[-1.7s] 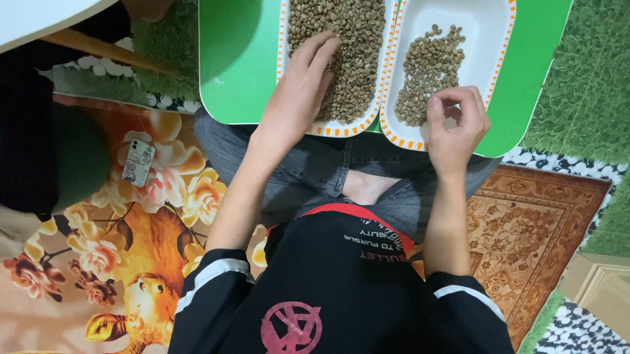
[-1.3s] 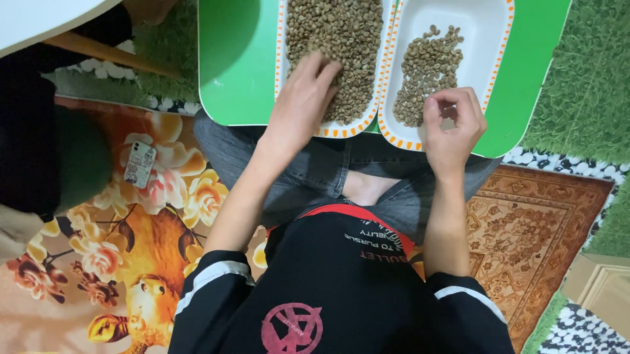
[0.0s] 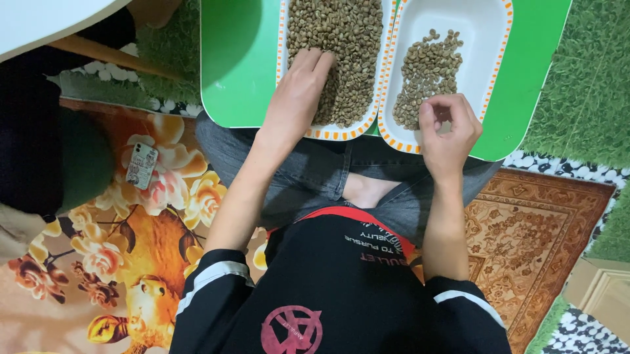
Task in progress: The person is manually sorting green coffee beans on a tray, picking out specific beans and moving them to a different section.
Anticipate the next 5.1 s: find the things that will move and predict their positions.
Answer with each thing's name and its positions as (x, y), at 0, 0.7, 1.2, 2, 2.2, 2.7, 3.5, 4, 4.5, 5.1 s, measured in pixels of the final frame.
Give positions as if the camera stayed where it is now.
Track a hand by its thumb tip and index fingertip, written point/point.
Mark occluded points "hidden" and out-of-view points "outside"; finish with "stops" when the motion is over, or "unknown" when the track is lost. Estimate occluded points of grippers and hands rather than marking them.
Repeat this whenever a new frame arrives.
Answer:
left hand: (320, 81)/(330, 63) (326, 78)/(330, 68) (341, 89)/(349, 87) (406, 99)/(424, 97) (403, 103)/(432, 90) (355, 134)/(352, 127) (344, 90)/(340, 82) (335, 93)/(334, 87) (324, 124)/(323, 118) (395, 128)/(396, 133)
right hand: (426, 106)/(428, 107) (423, 106)/(425, 107) (421, 101)/(420, 107) (422, 100)/(423, 100) (432, 96)/(433, 96) (355, 85)/(357, 74) (432, 93)/(432, 93) (358, 86)/(362, 73) (351, 73)/(352, 70) (415, 107)/(424, 112)

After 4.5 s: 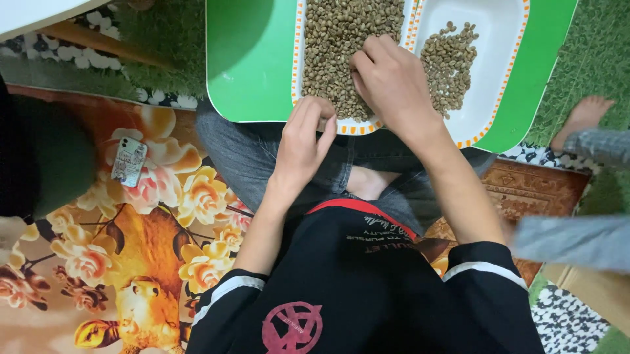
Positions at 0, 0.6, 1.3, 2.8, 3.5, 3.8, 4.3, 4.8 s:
small bunch of green coffee beans: hidden hidden hidden (335, 66) (346, 83) (343, 84) (352, 89) (366, 98)
left hand: (333, 121)/(332, 116) (408, 122)/(409, 127) (362, 140)/(358, 138) (338, 84)/(330, 58) (321, 72)/(358, 45) (323, 76)/(363, 47) (333, 83)/(374, 51) (347, 88)/(388, 61)
right hand: (358, 66)/(359, 63) (423, 99)/(432, 104) (380, 71)/(388, 67) (351, 63)/(348, 55) (354, 90)/(351, 80) (362, 95)/(358, 84) (367, 103)/(365, 91) (413, 107)/(420, 95)

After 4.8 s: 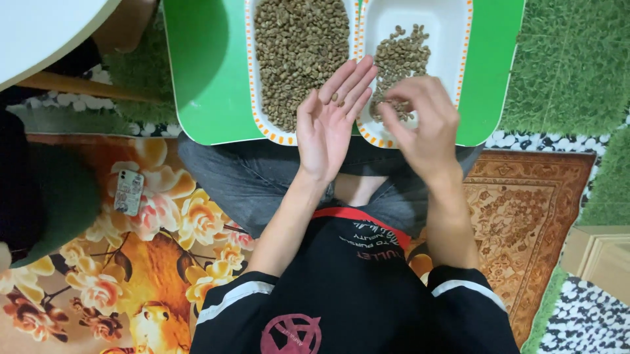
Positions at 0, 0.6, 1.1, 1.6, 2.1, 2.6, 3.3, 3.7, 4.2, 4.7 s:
left hand: (318, 90)/(356, 61) (351, 99)/(366, 70) (364, 118)/(379, 92) (376, 130)/(380, 95) (310, 71)/(304, 52) (301, 67)/(299, 60) (363, 117)/(365, 116) (381, 109)/(379, 112) (383, 108)/(377, 110) (271, 79)/(267, 71)
right hand: (385, 104)/(389, 92) (387, 99)/(390, 105) (364, 114)/(364, 111) (366, 113)/(367, 111) (399, 106)/(404, 103) (395, 113)/(398, 112) (369, 114)/(370, 111) (400, 109)/(402, 109) (413, 105)/(424, 107) (392, 111)/(394, 103)

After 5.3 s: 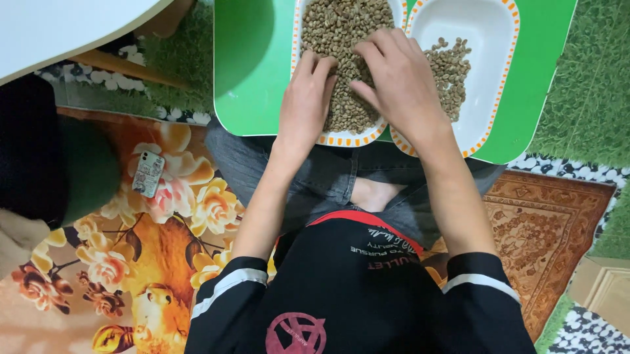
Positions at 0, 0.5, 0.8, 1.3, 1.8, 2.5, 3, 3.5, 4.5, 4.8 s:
left hand: (333, 80)/(334, 65) (333, 78)/(335, 60) (333, 77)/(336, 60) (333, 78)/(333, 71) (362, 117)/(368, 117) (356, 109)/(361, 104) (348, 95)/(347, 89) (404, 131)/(404, 127) (313, 31)/(316, 27) (275, 3)/outside
right hand: (356, 84)/(357, 47) (348, 65)/(351, 59) (348, 66)/(353, 61) (385, 117)/(388, 111) (392, 124)/(394, 121) (410, 122)/(411, 126) (416, 128)/(421, 124) (404, 130)/(402, 133) (424, 131)/(428, 129) (423, 146)/(427, 146)

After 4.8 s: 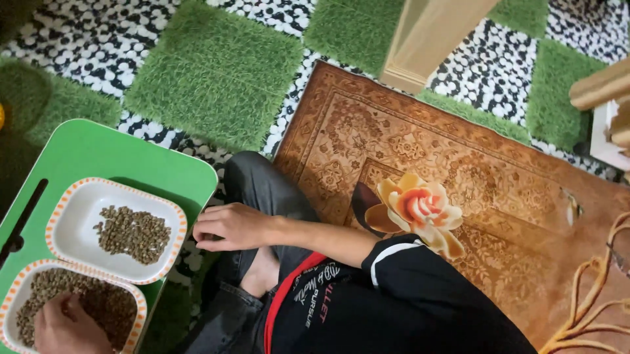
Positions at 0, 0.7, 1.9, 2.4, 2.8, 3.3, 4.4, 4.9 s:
left hand: (73, 300)/(70, 300) (56, 295)/(50, 296) (115, 269)/(108, 271) (117, 267)/(108, 281) (138, 263)/(126, 260) (157, 306)/(135, 312) (119, 300)/(90, 305) (108, 305)/(95, 307)
right hand: (201, 242)/(204, 237) (199, 244)/(207, 239) (123, 250)/(122, 244) (123, 268)/(127, 266) (139, 255)/(141, 253) (156, 288)/(121, 275) (115, 297)/(98, 301) (113, 292)/(100, 295)

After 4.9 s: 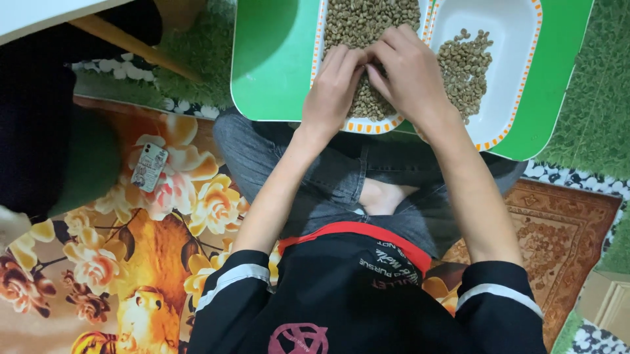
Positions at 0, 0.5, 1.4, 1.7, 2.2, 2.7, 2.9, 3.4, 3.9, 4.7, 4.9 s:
left hand: (363, 70)/(367, 59) (364, 75)/(367, 69) (358, 82)/(368, 62) (363, 78)/(367, 63) (361, 72)/(362, 64) (350, 71)/(359, 55) (347, 69)/(356, 57) (348, 64)/(360, 61) (354, 70)/(362, 69) (391, 98)/(390, 81) (388, 90)/(382, 74)
right hand: (370, 67)/(372, 57) (428, 61)/(431, 62) (361, 75)/(369, 73) (372, 70)/(378, 70) (456, 81)/(458, 78) (362, 51)/(364, 42) (358, 49)/(359, 45) (423, 73)/(425, 73) (387, 82)/(390, 82) (378, 92)/(378, 100) (397, 86)/(396, 91)

